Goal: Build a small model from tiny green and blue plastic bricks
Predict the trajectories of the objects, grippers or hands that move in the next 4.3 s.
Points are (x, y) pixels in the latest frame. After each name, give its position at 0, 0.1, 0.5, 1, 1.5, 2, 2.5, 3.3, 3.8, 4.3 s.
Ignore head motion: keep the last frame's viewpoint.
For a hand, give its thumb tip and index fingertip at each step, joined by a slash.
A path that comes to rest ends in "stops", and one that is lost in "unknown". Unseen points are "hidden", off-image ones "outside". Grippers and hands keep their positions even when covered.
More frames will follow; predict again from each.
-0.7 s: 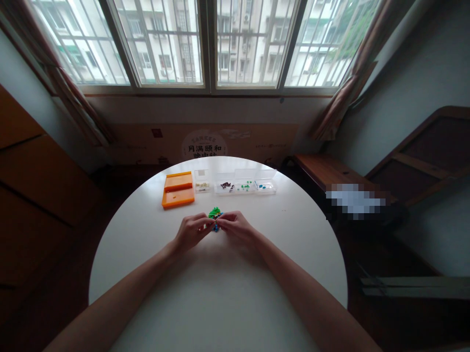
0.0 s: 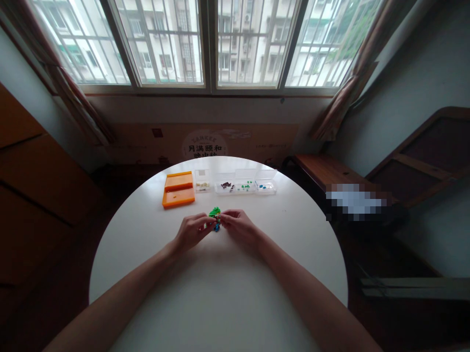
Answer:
tiny plastic brick piece: (218, 217) (222, 212) (228, 206) (228, 206) (235, 202) stops
left hand: (214, 226)/(216, 223) (214, 225)/(215, 224) (214, 226)/(215, 226) (211, 224)/(200, 235) (201, 210)/(190, 221) (197, 205)/(186, 217) (197, 208)/(186, 219) stops
right hand: (221, 217)/(218, 218) (225, 212)/(222, 214) (231, 206)/(229, 206) (231, 207)/(229, 207) (238, 202)/(236, 202) stops

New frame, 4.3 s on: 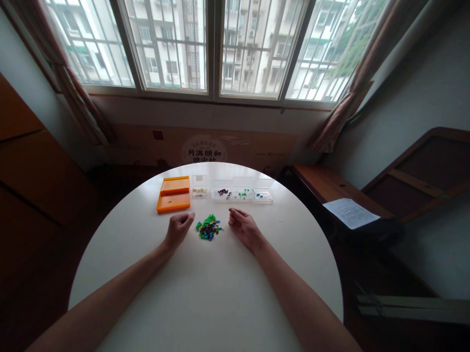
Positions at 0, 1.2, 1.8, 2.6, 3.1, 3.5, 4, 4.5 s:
tiny plastic brick piece: (230, 209) (228, 211) (228, 211) (235, 202) (241, 193) (236, 199) (220, 217) (219, 219)
right hand: (232, 212)/(231, 210) (231, 213)/(230, 211) (231, 212)/(230, 211) (237, 203)/(239, 202) (242, 189)/(247, 190) (238, 200)/(237, 198) (222, 221)/(218, 219) (221, 222)/(217, 221)

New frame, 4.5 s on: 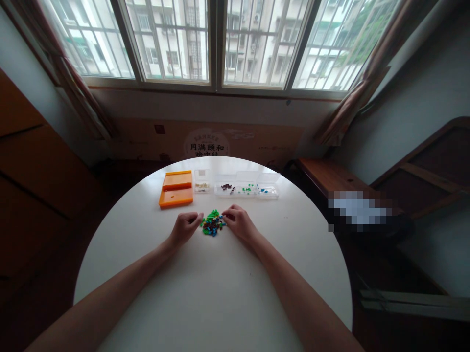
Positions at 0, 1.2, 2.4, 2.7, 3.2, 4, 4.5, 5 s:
tiny plastic brick piece: (222, 214) (214, 221) stops
left hand: (203, 215)/(189, 225) (212, 225)/(211, 224) (211, 224)/(211, 224) (211, 226)/(212, 225) (211, 226)/(213, 223) (211, 227)/(211, 227) stops
right hand: (225, 217)/(221, 216) (218, 221)/(217, 222) (214, 223)/(214, 222) stops

